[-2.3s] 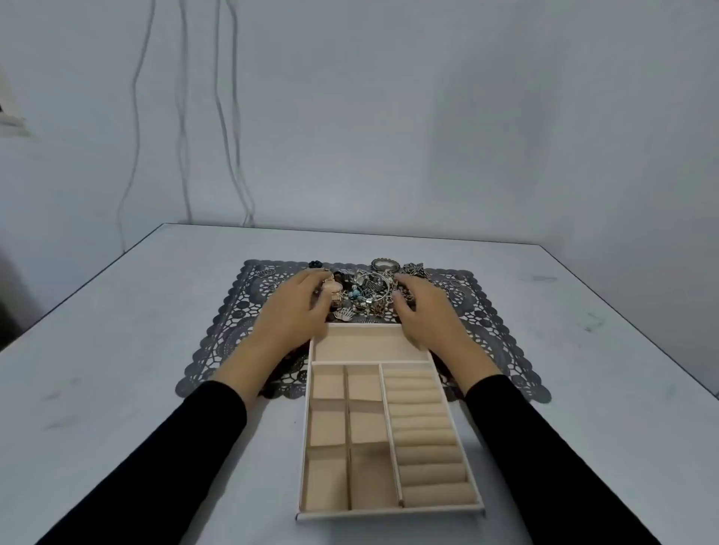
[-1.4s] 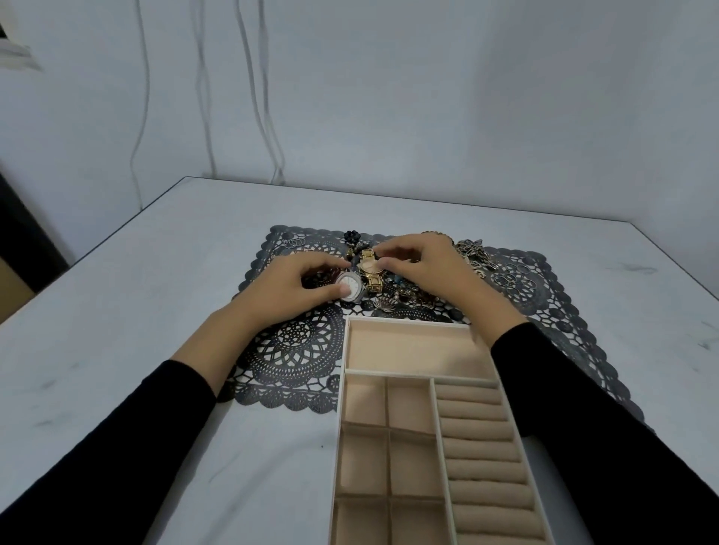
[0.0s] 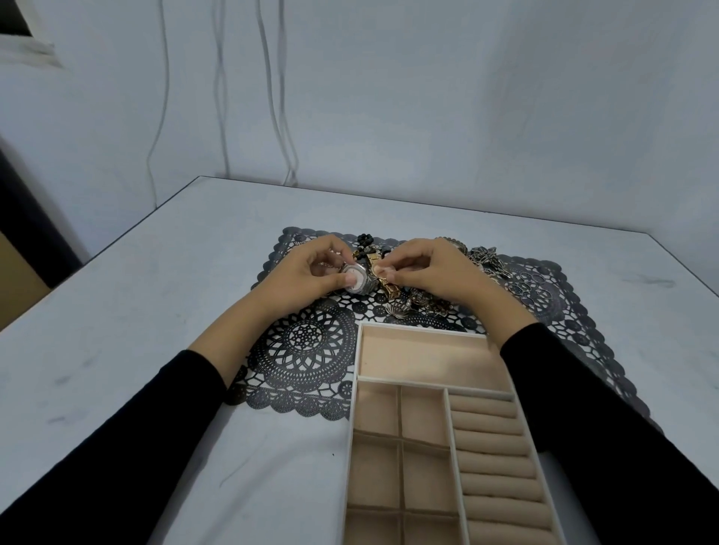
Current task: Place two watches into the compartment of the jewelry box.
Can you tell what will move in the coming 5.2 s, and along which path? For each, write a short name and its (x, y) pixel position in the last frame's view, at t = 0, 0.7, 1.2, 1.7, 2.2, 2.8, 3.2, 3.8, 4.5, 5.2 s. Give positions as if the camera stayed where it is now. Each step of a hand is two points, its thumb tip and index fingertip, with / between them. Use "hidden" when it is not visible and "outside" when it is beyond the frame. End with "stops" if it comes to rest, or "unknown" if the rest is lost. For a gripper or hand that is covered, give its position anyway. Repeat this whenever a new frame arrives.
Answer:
silver watch with white dial: (356, 278) (365, 273) (358, 268) (357, 261) (350, 246) (373, 255) (396, 315) (386, 346) (384, 336) (383, 361)
gold watch: (382, 272) (389, 274) (389, 271) (392, 263) (399, 244) (454, 243) (491, 272) (493, 282) (484, 287) (487, 289)
left hand: (353, 280)/(352, 266) (359, 269)/(364, 263) (364, 272)/(365, 263) (356, 258)/(358, 251) (349, 236)/(356, 230) (367, 235)/(379, 230) (393, 292)/(405, 287) (388, 326)/(401, 322) (385, 314)/(396, 310) (390, 347)/(396, 336)
right hand: (384, 276)/(379, 264) (392, 282)/(383, 264) (393, 283)/(383, 261) (393, 273)/(389, 251) (402, 257)/(400, 231) (452, 253)/(455, 220) (487, 279)/(494, 244) (489, 289)/(492, 253) (480, 292)/(484, 257) (482, 294)/(488, 259)

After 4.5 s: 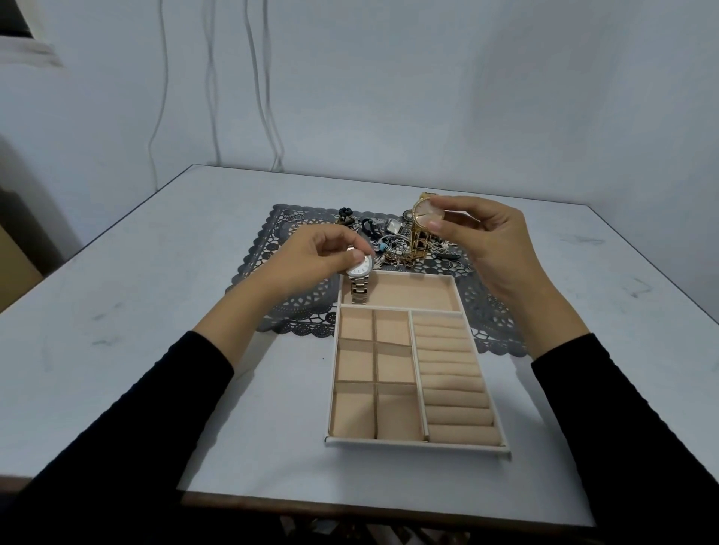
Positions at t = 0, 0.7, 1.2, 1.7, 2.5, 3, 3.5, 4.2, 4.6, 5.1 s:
silver watch with white dial: (359, 267) (360, 288) stops
gold watch: (427, 215) (428, 215) (427, 215) (422, 220) (391, 258) (386, 276) (387, 282) stops
left hand: (360, 254)/(369, 252) (365, 281)/(370, 272) (360, 281)/(366, 269) (330, 270)/(332, 248) (325, 284)/(317, 258) stops
right hand: (429, 227)/(431, 201) (430, 227)/(433, 201) (431, 228)/(433, 202) (425, 233)/(427, 206) (398, 271)/(397, 244) (392, 280)/(389, 263) (395, 285)/(389, 271) (395, 285)/(389, 265) (396, 288)/(388, 268) (390, 285)/(384, 268)

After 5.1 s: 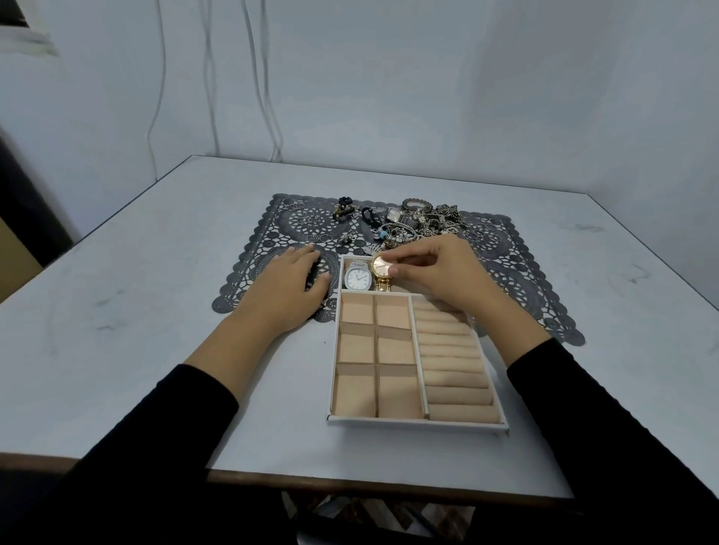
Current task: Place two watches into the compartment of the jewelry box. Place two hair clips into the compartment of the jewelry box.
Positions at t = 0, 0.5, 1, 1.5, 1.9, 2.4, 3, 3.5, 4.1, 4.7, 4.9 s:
left hand: (327, 272)/(317, 247) (328, 271)/(318, 246) (326, 266)/(318, 243) (346, 227)/(351, 215) (373, 210)/(381, 199) (395, 212)/(401, 208) (388, 212)/(388, 210) stops
right hand: (390, 271)/(384, 254) (392, 272)/(385, 257) (404, 257)/(397, 242) (438, 219)/(433, 209) (433, 215)/(428, 207) (436, 213)/(429, 208) (434, 210)/(431, 202) (447, 199)/(440, 196) (428, 213)/(423, 213) (428, 205)/(423, 200) (418, 210)/(413, 202)

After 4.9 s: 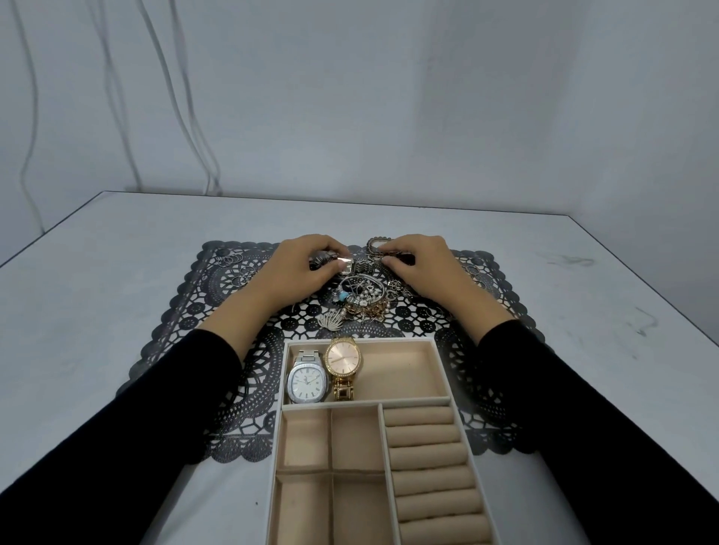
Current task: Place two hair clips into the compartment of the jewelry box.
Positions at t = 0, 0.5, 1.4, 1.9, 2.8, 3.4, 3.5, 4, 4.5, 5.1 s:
brown beaded loop: (381, 245) (384, 247) (397, 247) (397, 260) (395, 264) (388, 251) (386, 248) (369, 269) (361, 369) (356, 426)
silver shell-shaped hair clip: (331, 320) (331, 320) (331, 320) (335, 322) (324, 283) (311, 271) (305, 268) (278, 295) (274, 339) (282, 349)
left hand: (343, 262)/(348, 254) (361, 274)/(369, 267) (331, 283)/(336, 280) (323, 330)/(336, 311) (319, 277)/(328, 267) (297, 258)/(305, 253) (290, 258)/(297, 252) (262, 283)/(271, 273) (262, 327)/(268, 312) (275, 334)/(279, 320)
right hand: (385, 258)/(379, 246) (395, 261)/(386, 255) (405, 234)/(404, 226) (407, 247)/(406, 237) (402, 251)/(401, 240) (399, 236)/(397, 222) (396, 235)/(395, 218) (388, 259)/(384, 235) (385, 360)/(372, 329) (362, 413)/(344, 387)

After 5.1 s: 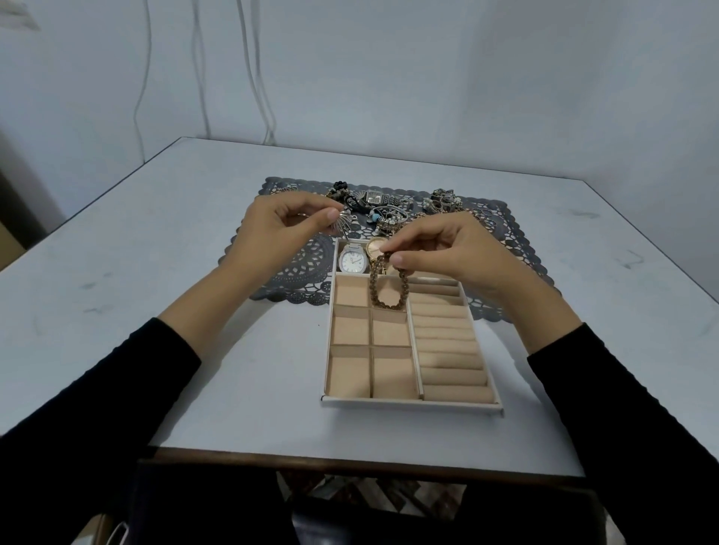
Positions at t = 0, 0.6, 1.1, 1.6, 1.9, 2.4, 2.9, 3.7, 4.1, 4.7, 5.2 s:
brown beaded loop: (389, 282) (391, 286) (386, 289) (386, 295) stops
silver shell-shaped hair clip: (342, 224) (342, 227) (342, 229) (344, 233) (345, 236) (346, 236) (347, 237) (357, 260) (356, 283) (355, 297) (354, 297)
left hand: (337, 213)/(341, 203) (337, 214)/(341, 206) (337, 218)/(341, 208) (339, 221)/(342, 211) (339, 222)/(344, 212) (340, 223)/(343, 214) (341, 224)/(345, 216) (352, 248)/(360, 243) (356, 271)/(364, 268) (359, 287)/(369, 283) (359, 288)/(369, 282)
right hand: (395, 263)/(384, 247) (403, 273)/(397, 258) (389, 284)/(386, 270) (409, 286)/(387, 285) (380, 291)/(380, 288) (379, 297)/(369, 283) (390, 290)/(378, 281) (467, 267)/(460, 257) (466, 266)/(460, 261) (464, 265)/(460, 252) (464, 266)/(460, 252)

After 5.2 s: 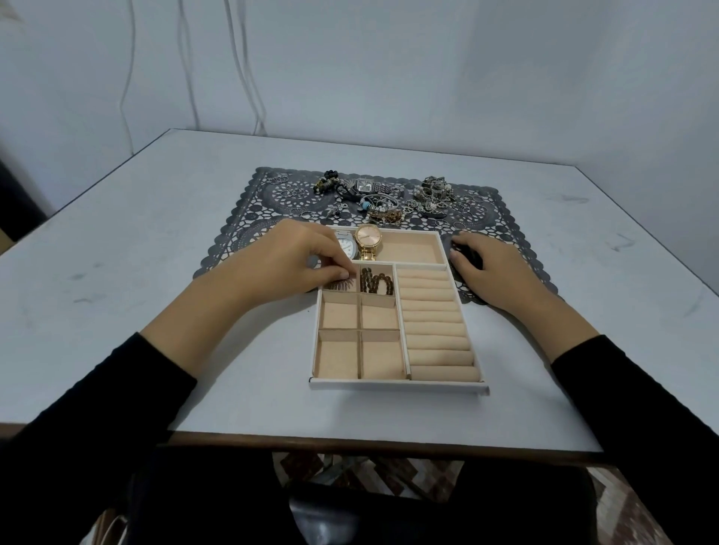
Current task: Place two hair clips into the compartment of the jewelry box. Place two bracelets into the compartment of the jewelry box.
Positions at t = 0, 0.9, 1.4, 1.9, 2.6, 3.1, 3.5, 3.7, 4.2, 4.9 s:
silver bangle with blue charm: (380, 202) (380, 202) (380, 202) (380, 202) (365, 199) hidden hidden hidden (361, 196) hidden
pale pink beaded bracelet: hidden (385, 217) (385, 217) (388, 217) (392, 211) (388, 211) (396, 214) (393, 212) (392, 212) (413, 174)
left hand: (348, 274)/(358, 268) (321, 195)/(329, 187) (343, 207)/(353, 200) (365, 209)/(375, 204) (341, 199)/(351, 197) (372, 203)/(377, 200) (368, 209)/(372, 209) (368, 201)/(370, 201) (351, 201)/(352, 204) (375, 212)/(379, 208)
right hand: (453, 252)/(450, 238) (447, 194)/(443, 183) (394, 211)/(391, 204) (398, 215)/(393, 211) (409, 207)/(402, 207) (398, 204)/(394, 202) (412, 202)/(407, 208) (405, 200)/(402, 202) (403, 199)/(404, 203) (418, 160)/(417, 159)

